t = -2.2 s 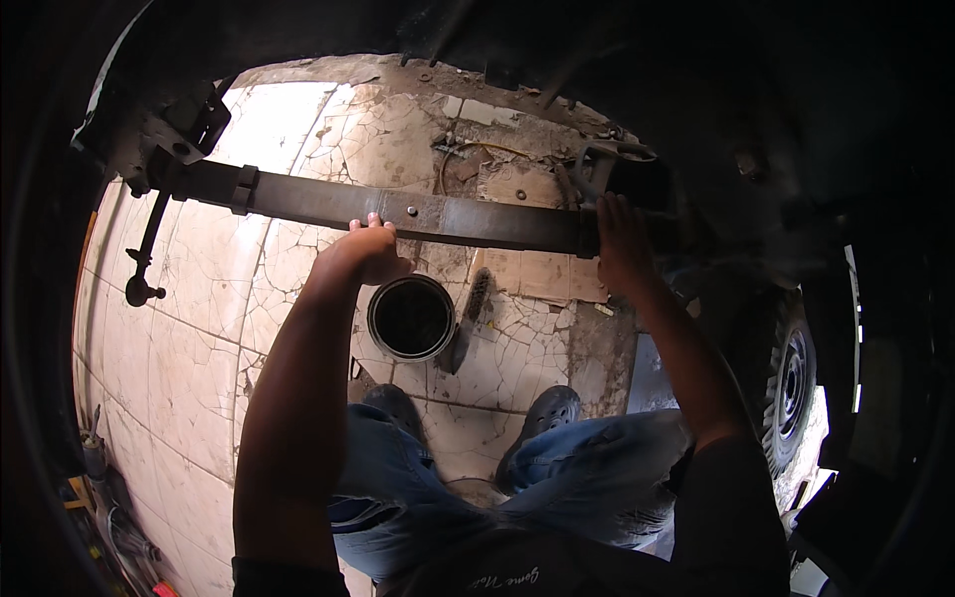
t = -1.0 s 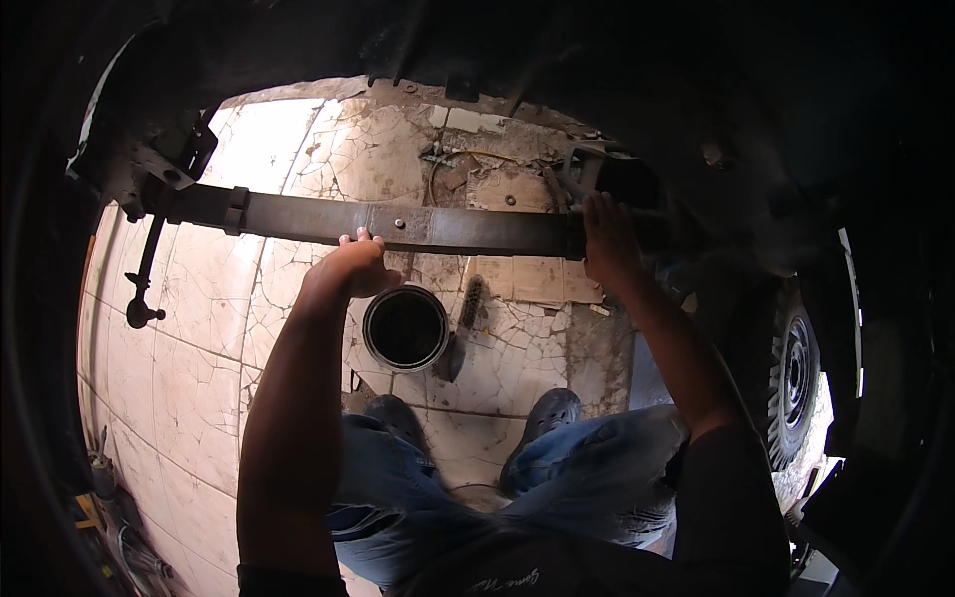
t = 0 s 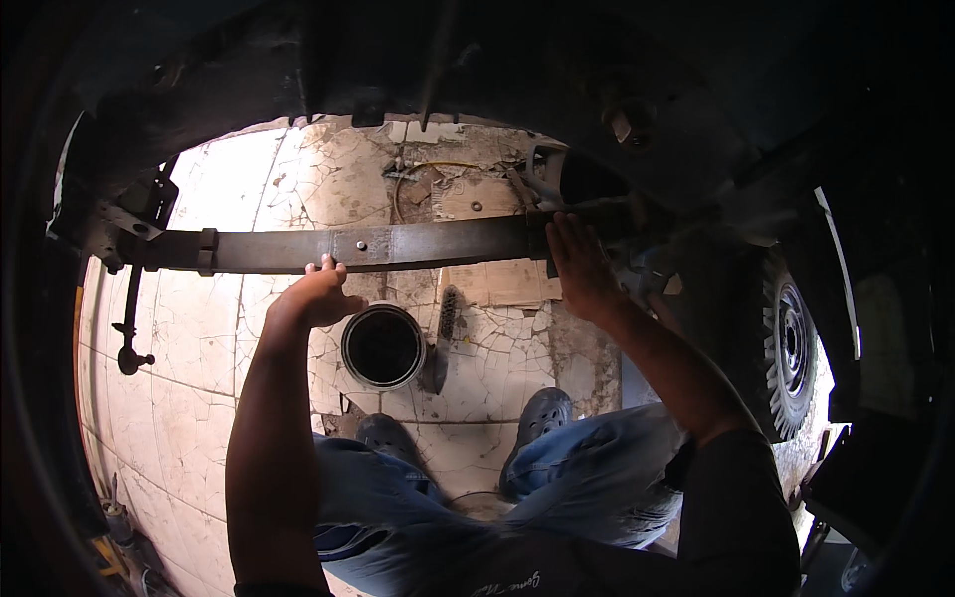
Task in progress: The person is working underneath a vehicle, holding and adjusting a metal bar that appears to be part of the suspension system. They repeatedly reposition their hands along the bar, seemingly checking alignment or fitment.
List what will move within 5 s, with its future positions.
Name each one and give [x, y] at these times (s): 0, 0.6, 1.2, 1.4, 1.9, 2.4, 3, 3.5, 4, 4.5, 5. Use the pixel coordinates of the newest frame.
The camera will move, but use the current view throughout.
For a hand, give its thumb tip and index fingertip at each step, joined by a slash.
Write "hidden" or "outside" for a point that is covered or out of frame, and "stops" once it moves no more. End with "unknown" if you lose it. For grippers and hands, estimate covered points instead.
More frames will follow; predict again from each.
right hand: [565, 272]/[556, 221] [566, 267]/[554, 217] [568, 272]/[555, 218] [565, 253]/[551, 197] [572, 266]/[558, 212] [574, 284]/[561, 229] [569, 279]/[557, 224] [571, 275]/[558, 224] [564, 267]/[555, 216] [564, 268]/[555, 209] [559, 268]/[553, 201]

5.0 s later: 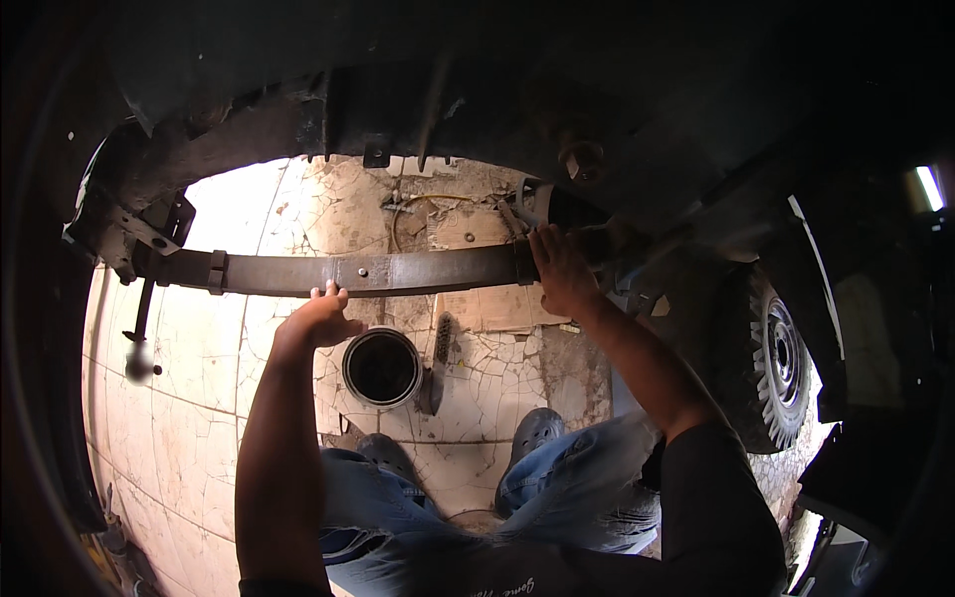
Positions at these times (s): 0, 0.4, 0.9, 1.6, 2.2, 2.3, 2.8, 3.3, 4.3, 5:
right hand: [545, 296]/[537, 234] [547, 291]/[536, 234] [549, 297]/[538, 246] [551, 274]/[535, 233] [546, 272]/[537, 238] [547, 272]/[537, 238] [549, 283]/[537, 241] [554, 300]/[539, 247] [554, 299]/[540, 250] [553, 287]/[538, 237]

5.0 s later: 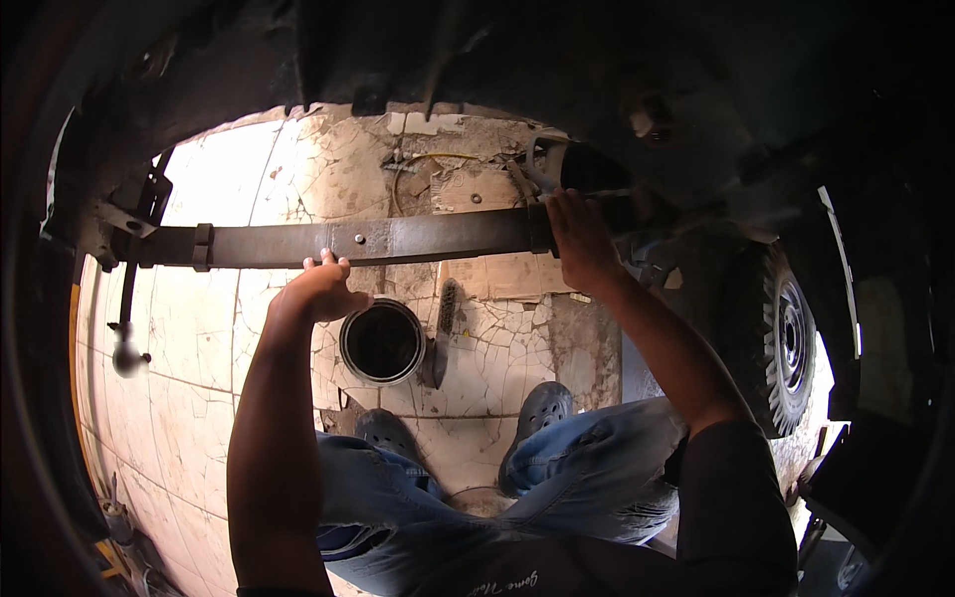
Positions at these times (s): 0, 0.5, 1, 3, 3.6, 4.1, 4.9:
right hand: [568, 253]/[554, 199] [564, 254]/[551, 202] [567, 264]/[556, 215] [571, 247]/[559, 212] [575, 233]/[553, 192] [570, 236]/[551, 197] [561, 235]/[553, 197]

